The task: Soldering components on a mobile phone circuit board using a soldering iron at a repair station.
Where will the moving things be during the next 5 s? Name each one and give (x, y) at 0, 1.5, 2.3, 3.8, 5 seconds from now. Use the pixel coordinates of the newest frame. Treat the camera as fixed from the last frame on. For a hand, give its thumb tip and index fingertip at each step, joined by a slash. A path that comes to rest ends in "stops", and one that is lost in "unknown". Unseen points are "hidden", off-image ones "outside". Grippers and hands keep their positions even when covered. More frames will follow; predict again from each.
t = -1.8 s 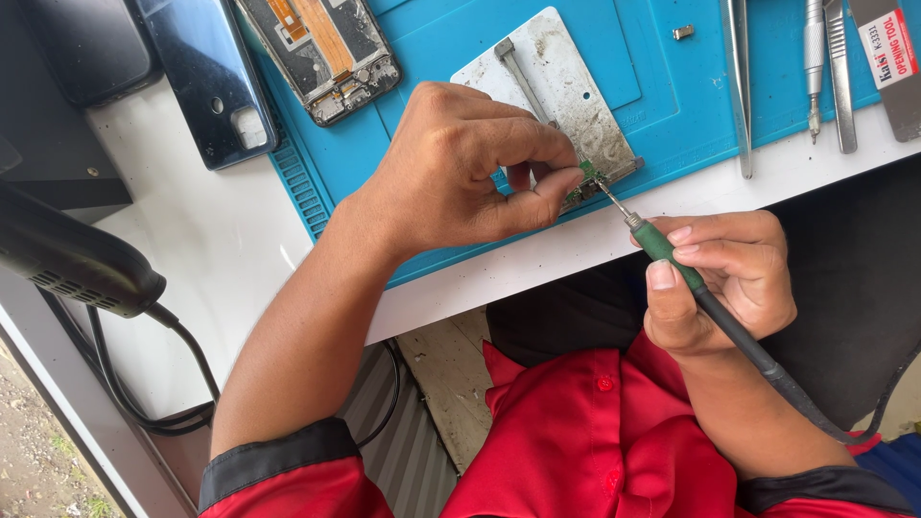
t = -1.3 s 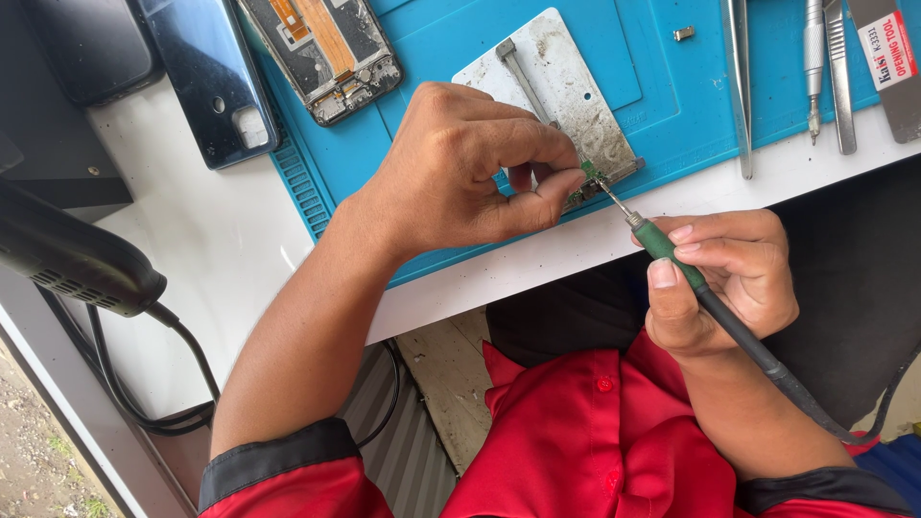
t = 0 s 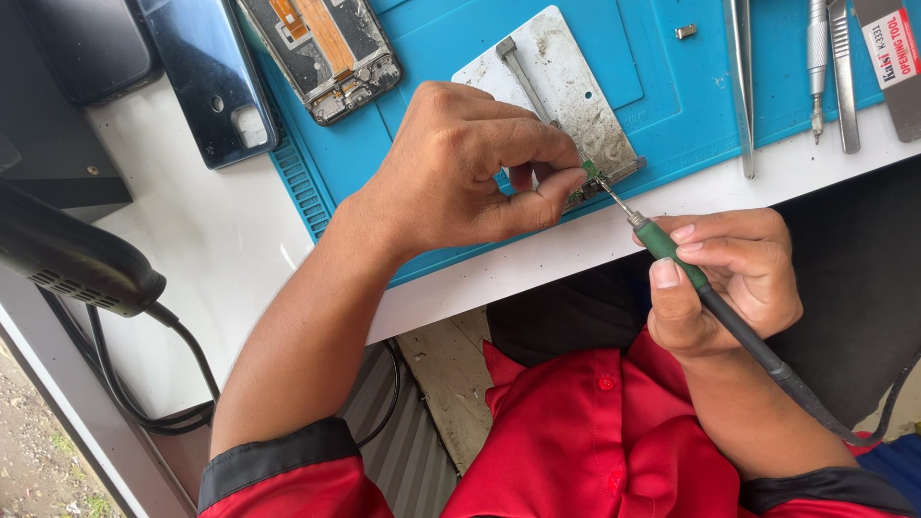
right hand: (671, 260)/(693, 249) (670, 260)/(692, 249) (673, 258)/(695, 249) (656, 276)/(679, 263) (652, 274)/(674, 262)

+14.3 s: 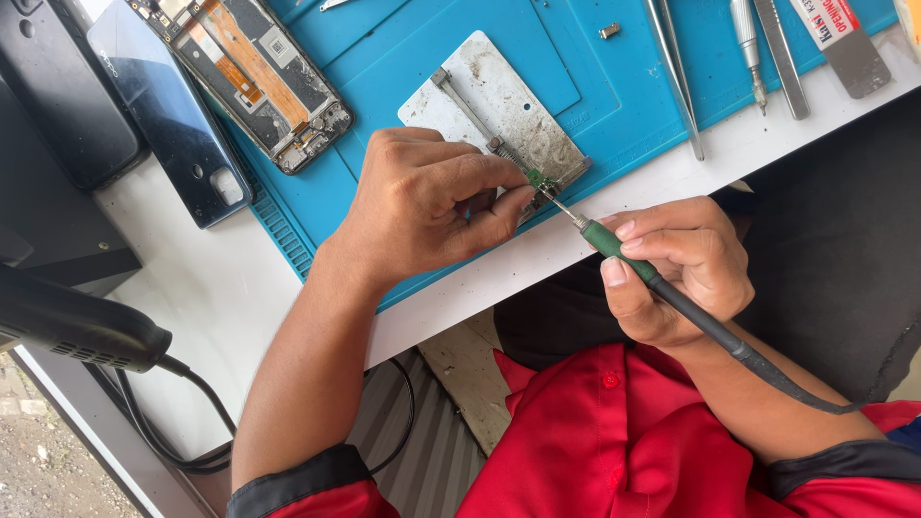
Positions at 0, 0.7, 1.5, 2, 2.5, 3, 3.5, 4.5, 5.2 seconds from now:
left hand: (532, 192)/(524, 189) (530, 187)/(519, 189) (523, 170)/(511, 173) stops

